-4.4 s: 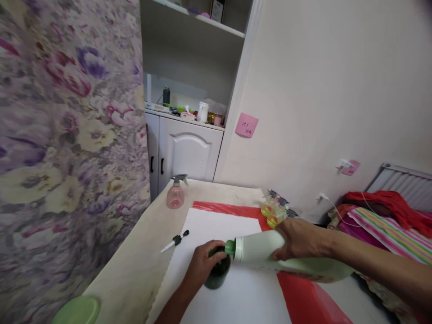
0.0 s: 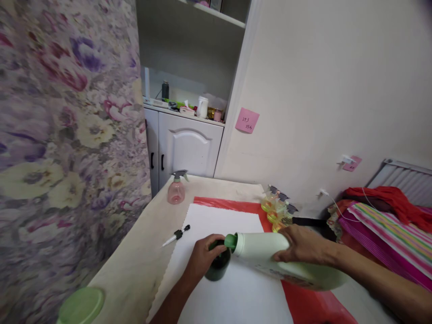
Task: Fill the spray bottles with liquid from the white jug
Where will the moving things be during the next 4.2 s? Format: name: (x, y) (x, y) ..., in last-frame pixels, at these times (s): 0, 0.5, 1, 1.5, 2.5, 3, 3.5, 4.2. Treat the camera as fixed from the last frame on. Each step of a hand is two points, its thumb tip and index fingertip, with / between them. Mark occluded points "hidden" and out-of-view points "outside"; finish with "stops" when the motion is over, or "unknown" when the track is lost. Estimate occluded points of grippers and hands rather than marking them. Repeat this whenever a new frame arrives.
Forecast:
white jug with green spout: (283, 259) (279, 253) (239, 209) (235, 207) stops
dark green bottle: (217, 261) (217, 260) (217, 256) (217, 254) (225, 264) (243, 281) stops
black pump head with white tube: (178, 234) (178, 234) (178, 234) (178, 234) (179, 233) (185, 228) (209, 243) (254, 260)
left hand: (224, 247)/(227, 242) (223, 248)/(228, 240) (220, 254)/(225, 241) (219, 245)/(224, 239) (177, 237)/(178, 234) (187, 230)/(185, 226) (217, 247)/(203, 236) (261, 265)/(248, 250)
right hand: (278, 259)/(286, 252) (278, 240)/(279, 241) (248, 204)/(254, 214) (245, 208)/(246, 211) (221, 288)/(230, 246) (241, 305)/(248, 260) stops

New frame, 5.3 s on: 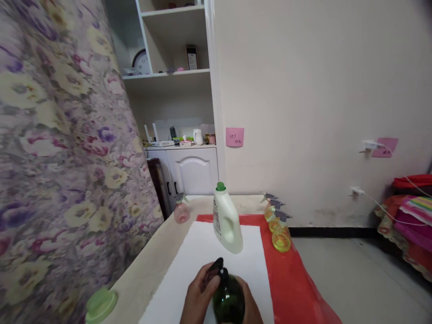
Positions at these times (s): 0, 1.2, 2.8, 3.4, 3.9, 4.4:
dark green bottle: (229, 302) (232, 305) (235, 307) (234, 311) (237, 313) (230, 311)
black pump head with white tube: (221, 272) (221, 275) (221, 283) (220, 287) (223, 289) (225, 278)
left hand: (219, 275)/(220, 262) (226, 283)/(226, 272) (232, 285)/(231, 280) (232, 289)/(231, 284) (232, 300)/(234, 297) (215, 280)/(226, 274)
right hand: outside/(229, 277) (231, 297)/(228, 282) (236, 298)/(228, 284) (234, 304)/(226, 285) (231, 298)/(219, 294) outside/(224, 291)

